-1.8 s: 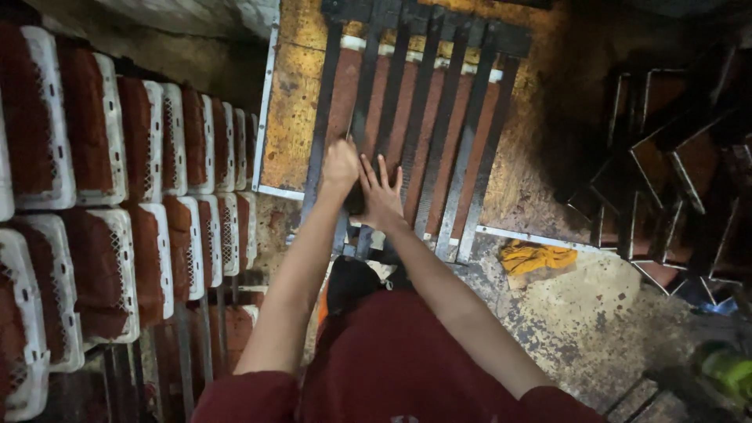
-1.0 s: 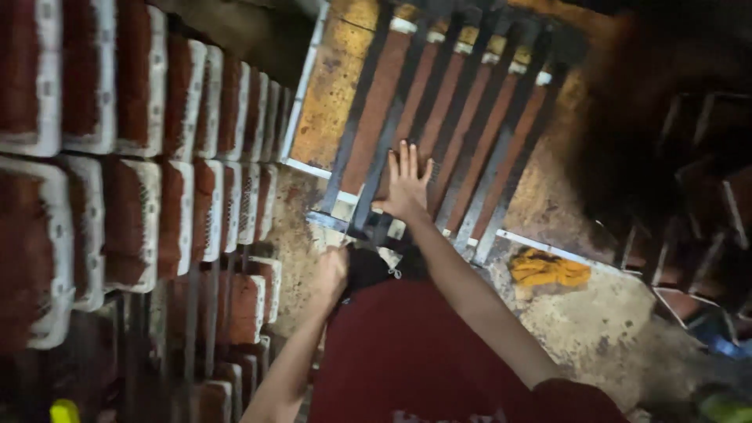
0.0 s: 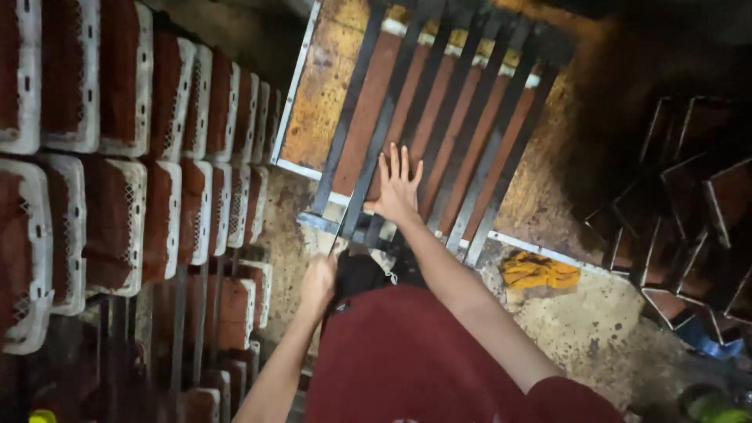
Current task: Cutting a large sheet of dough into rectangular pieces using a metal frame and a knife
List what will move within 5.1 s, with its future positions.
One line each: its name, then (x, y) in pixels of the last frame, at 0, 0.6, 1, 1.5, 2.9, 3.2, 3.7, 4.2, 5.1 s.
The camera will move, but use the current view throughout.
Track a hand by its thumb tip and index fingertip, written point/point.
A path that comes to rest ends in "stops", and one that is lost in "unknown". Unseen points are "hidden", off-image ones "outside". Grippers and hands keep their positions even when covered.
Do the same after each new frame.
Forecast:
black-handled knife: (333, 247) (358, 187) (420, 64) (399, 134) (354, 262) (369, 227) (450, 65) (417, 159) (379, 254)
left hand: (333, 255)/(332, 262) (356, 206)/(347, 219) (418, 85)/(410, 81) (399, 138)/(393, 146) (340, 276)/(333, 286) (369, 252)/(367, 254) (446, 96)/(442, 92) (414, 174)/(405, 179) (375, 273)/(367, 282)
right hand: (364, 207)/(381, 154) (387, 215)/(403, 158) (391, 222)/(406, 162) (395, 221)/(411, 164) (388, 219)/(406, 167) (410, 224)/(431, 170) (412, 223)/(439, 166) (426, 213)/(433, 170) (412, 226)/(431, 172)

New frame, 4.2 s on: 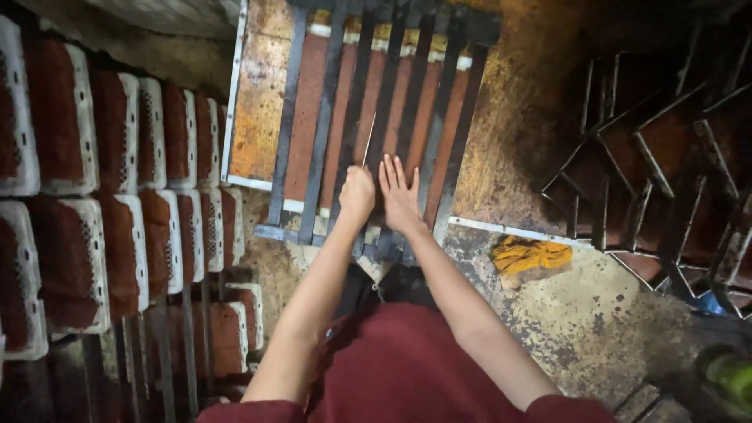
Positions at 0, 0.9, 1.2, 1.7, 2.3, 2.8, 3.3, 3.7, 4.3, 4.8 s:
black-handled knife: (365, 155) (346, 256) (346, 259) (339, 263) (397, 91) (405, 79) (387, 173) (372, 255) (370, 262) (409, 130)
left hand: (364, 170)/(358, 177) (344, 276)/(338, 285) (342, 281)/(329, 283) (338, 279)/(330, 290) (397, 120)/(388, 107) (410, 107)/(404, 104) (382, 200)/(374, 190) (365, 269)/(361, 265) (366, 291)/(359, 277) (406, 164)/(397, 148)
right hand: (382, 208)/(380, 163) (370, 223)/(377, 165) (369, 224)/(378, 166) (368, 222)/(378, 166) (402, 229)/(409, 169) (402, 226)/(409, 170) (412, 208)/(406, 172) (397, 224)/(406, 171) (397, 226)/(405, 173) (426, 225)/(431, 169)

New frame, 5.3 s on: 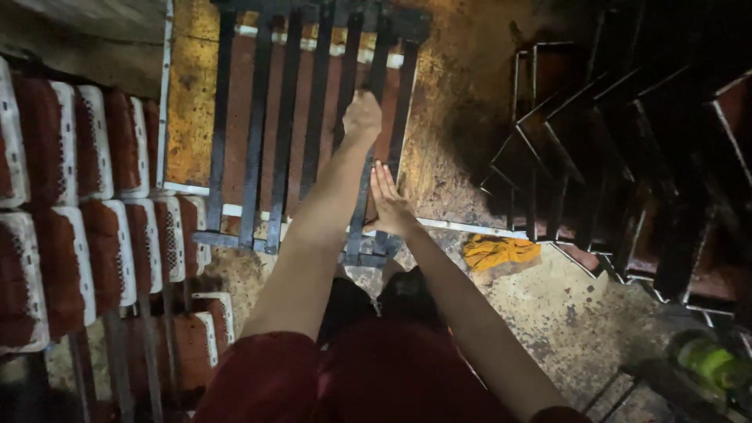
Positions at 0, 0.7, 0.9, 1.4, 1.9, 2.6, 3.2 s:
black-handled knife: (365, 82) (346, 231) (341, 270) (334, 278) (283, 296) (223, 210) (161, 121)
seven-bar metal cutting frame: (314, 127) (314, 127) (314, 127) (314, 127) (302, 135) (199, 46) outside
left hand: (371, 113)/(369, 107) (344, 252)/(337, 241) (335, 292)/(332, 283) (334, 302)/(330, 293) (294, 321)/(294, 320) (146, 269)/(134, 280) (197, 155)/(178, 147)
right hand: (365, 232)/(371, 169) (364, 233)/(369, 172) (361, 234)/(368, 173) (359, 233)/(365, 173) (338, 267)/(331, 208) (425, 58)/(355, 69) (473, 66)/(466, 28)

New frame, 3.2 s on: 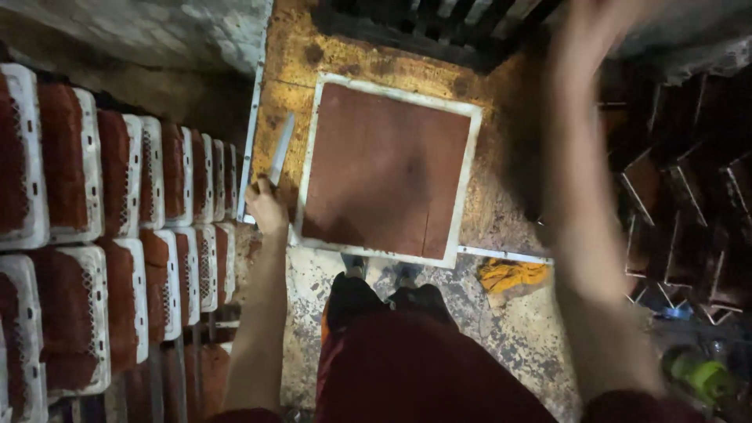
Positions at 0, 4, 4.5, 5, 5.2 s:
five-bar metal cutting frame: hidden (437, 32) (386, 166) (358, 180) (371, 176)
right hand: (577, 127)/(563, 94) (645, 69)/(555, 14) (519, 211)/(502, 181) (419, 275)/(421, 258) (420, 272)/(426, 246)

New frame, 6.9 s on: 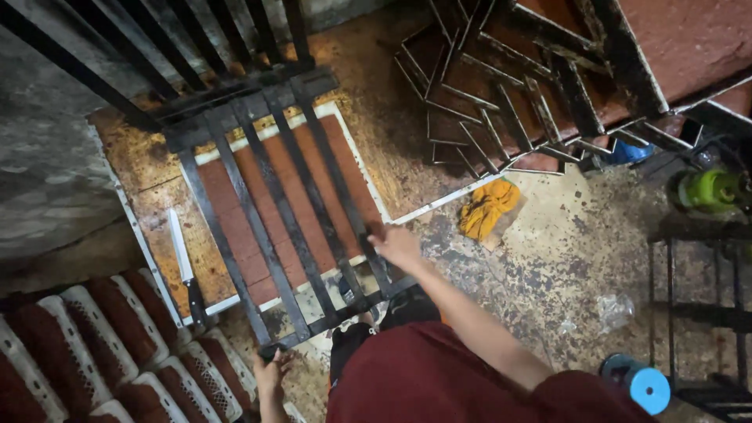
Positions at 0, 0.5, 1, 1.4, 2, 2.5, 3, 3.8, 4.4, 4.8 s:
black-handled knife: (186, 270) (186, 270) (186, 270) (186, 270) (186, 270) (186, 270) (180, 263) (228, 183) (238, 212) (264, 259)
left hand: (279, 343)/(268, 341) (278, 345)/(270, 344) (277, 342)/(270, 343) (279, 341)/(271, 340) (277, 347)/(264, 343) (272, 341)/(269, 338) (207, 289)/(176, 286) (233, 192)/(240, 197) (238, 218)/(231, 222) (273, 268)/(267, 275)
right hand: (370, 234)/(387, 232) (355, 246)/(370, 235) (352, 246)/(371, 241) (346, 126)/(354, 127) (325, 147)/(329, 139) (283, 302)/(265, 264) (302, 276)/(268, 243) (300, 285)/(266, 245) (294, 288)/(269, 248) (296, 293)/(266, 249)

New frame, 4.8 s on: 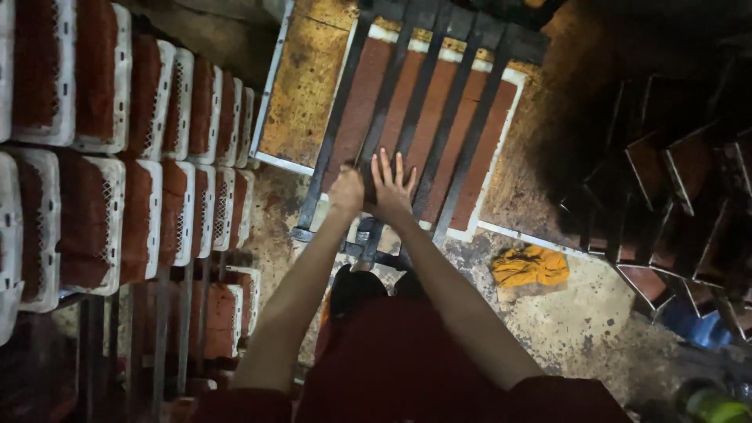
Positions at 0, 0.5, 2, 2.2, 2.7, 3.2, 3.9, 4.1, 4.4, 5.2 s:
black-handled knife: (355, 160) (334, 226) (395, 111) (385, 156) (361, 239) (355, 243) (433, 104) (427, 124) (411, 180) (378, 274)
left hand: (356, 173)/(345, 173) (336, 238)/(322, 234) (398, 128)/(389, 122) (384, 174)/(374, 168) (361, 256)/(347, 249) (351, 266)/(341, 253) (433, 106)/(432, 111) (425, 134)/(420, 133) (411, 197)/(396, 186) (372, 293)/(363, 282)
right hand: (362, 209)/(372, 156) (362, 205)/(373, 154) (389, 214)/(401, 169) (393, 202)/(400, 167) (391, 211)/(402, 166) (394, 217)/(409, 167) (425, 220)/(439, 173) (424, 218)/(438, 174) (433, 201)/(434, 174) (416, 218)/(430, 174)

